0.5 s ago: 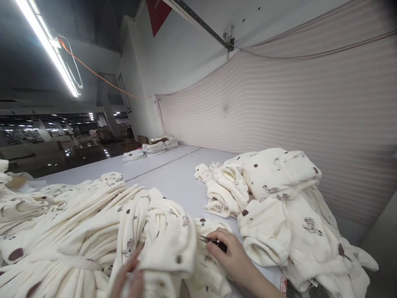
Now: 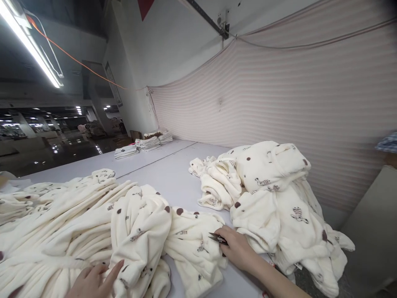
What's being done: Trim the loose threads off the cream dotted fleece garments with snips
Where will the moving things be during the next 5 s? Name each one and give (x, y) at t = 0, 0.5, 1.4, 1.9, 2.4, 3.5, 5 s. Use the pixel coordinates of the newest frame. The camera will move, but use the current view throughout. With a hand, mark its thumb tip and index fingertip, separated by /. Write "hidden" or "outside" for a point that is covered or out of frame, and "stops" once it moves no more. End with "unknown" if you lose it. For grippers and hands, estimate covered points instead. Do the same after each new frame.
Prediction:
black thread snips: (218, 238) (222, 227) (206, 238) (223, 248) (209, 240) (195, 247) (196, 249)
tied bundle of cream dotted fleece garments: (102, 244) (107, 239) (108, 240) (110, 239) (101, 245) (90, 251) (91, 251)
right hand: (227, 247)/(215, 240) (222, 229)/(219, 231) (209, 242)/(203, 242) (222, 259)/(212, 247) (205, 242)/(206, 250) (194, 251)/(189, 247) (194, 251)/(189, 247)

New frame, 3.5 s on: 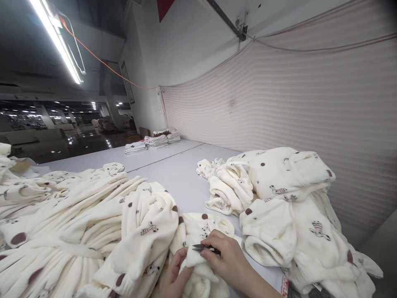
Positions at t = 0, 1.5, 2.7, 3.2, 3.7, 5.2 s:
black thread snips: (206, 248) (206, 250) (223, 268) (229, 243) (219, 253) (212, 248)
tied bundle of cream dotted fleece garments: (105, 240) (106, 240) (109, 238) (115, 232) (114, 237) (117, 235)
left hand: (192, 261)/(191, 248) (190, 258)/(192, 241) (157, 243)/(155, 229) unknown
right hand: (205, 252)/(199, 248) (205, 253)/(199, 247) (210, 277)/(212, 277) (223, 247)/(225, 253) (213, 258)/(217, 262) (212, 250)/(213, 250)

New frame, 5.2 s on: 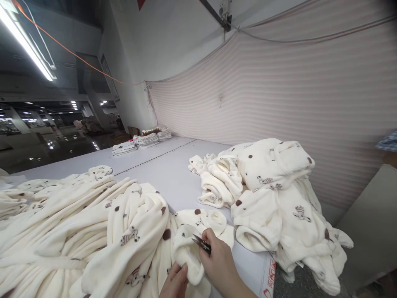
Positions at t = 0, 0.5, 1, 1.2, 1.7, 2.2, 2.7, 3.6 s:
black thread snips: (202, 243) (204, 263) (207, 254) (207, 258) (210, 245) (215, 221) (221, 241) (205, 241)
tied bundle of cream dotted fleece garments: (99, 244) (101, 244) (103, 242) (103, 242) (104, 242) (106, 237) (109, 235) (103, 237)
left hand: (184, 261)/(187, 249) (181, 261)/(185, 252) (196, 265)/(196, 251) (197, 264)/(199, 252) (197, 267)/(198, 269) (205, 273)/(204, 266) (206, 246)/(196, 237) (189, 240)/(193, 230)
right hand: (203, 246)/(204, 246) (200, 271)/(196, 265) (203, 261)/(198, 260) (203, 263)/(198, 261) (206, 251)/(204, 251) (214, 225)/(214, 228) (212, 239)/(212, 250) (203, 243)/(198, 240)

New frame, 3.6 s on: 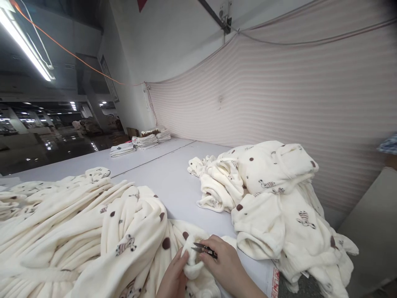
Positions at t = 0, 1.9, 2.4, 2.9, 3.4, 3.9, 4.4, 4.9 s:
black thread snips: (205, 250) (227, 245) (219, 253) (214, 244) (215, 256) (218, 251) (214, 255) (209, 250)
tied bundle of cream dotted fleece garments: (96, 247) (103, 242) (101, 242) stops
right hand: (203, 252)/(198, 248) (235, 252)/(225, 248) (218, 259)/(213, 255) (218, 245)/(215, 245) (210, 258)/(208, 256) (214, 256)/(211, 250) (213, 257)/(206, 256) (206, 257)/(203, 250)

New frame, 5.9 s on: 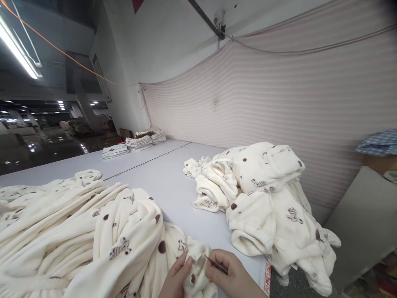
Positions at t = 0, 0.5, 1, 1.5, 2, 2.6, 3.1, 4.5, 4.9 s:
black thread snips: (216, 265) (211, 258) (212, 257) (217, 252) (217, 254) (217, 256) (213, 247) hidden hidden
tied bundle of cream dotted fleece garments: (91, 250) (91, 248) (91, 248) (92, 250) (91, 250) (92, 249) (91, 249) (85, 265) (142, 231)
right hand: (205, 265)/(209, 276) (206, 259)/(202, 258) (207, 257)/(202, 259) (210, 251)/(207, 251) outside (212, 253)/(208, 257) (208, 249)/(213, 261) (153, 204)/(153, 204) (161, 208)/(160, 205)

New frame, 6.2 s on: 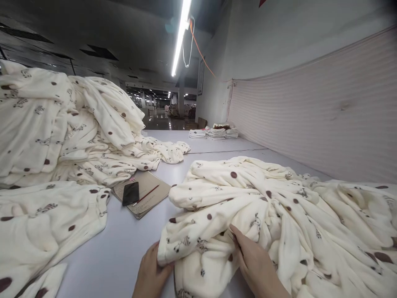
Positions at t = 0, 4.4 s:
tied bundle of cream dotted fleece garments: (257, 219) (274, 233)
left hand: (172, 264)/(165, 247) (225, 280)/(230, 270)
right hand: (241, 247)/(230, 227) (238, 280)/(237, 283)

